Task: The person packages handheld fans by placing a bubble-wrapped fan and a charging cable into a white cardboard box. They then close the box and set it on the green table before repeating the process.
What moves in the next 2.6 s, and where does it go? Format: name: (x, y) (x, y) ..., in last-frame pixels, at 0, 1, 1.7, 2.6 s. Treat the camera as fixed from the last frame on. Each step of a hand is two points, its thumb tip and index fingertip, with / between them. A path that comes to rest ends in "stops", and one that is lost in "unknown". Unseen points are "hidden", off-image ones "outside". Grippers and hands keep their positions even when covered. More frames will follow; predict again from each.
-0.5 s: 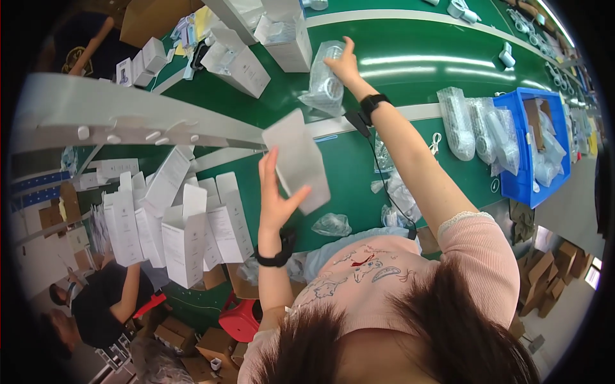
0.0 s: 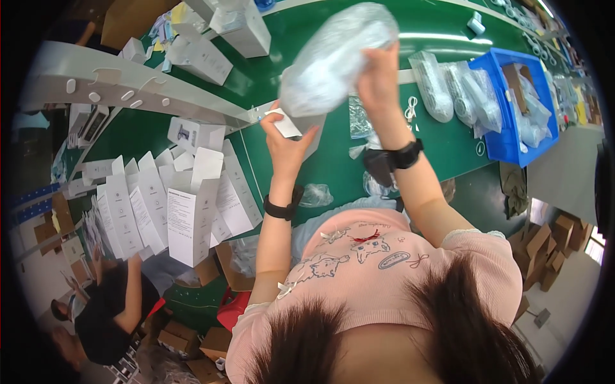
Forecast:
bubble-wrapped handheld fan: (334, 60) (306, 122) hidden hidden
small plastic-bagged accessory: hidden (380, 152) (301, 136) (311, 130)
left hand: (316, 129)/(281, 116) (318, 146)/(284, 130) (293, 129)/(285, 127) (215, 210)/(177, 183)
right hand: (367, 51)/(375, 29) (391, 154)/(385, 141) (316, 144)/(309, 139) (322, 152)/(313, 122)

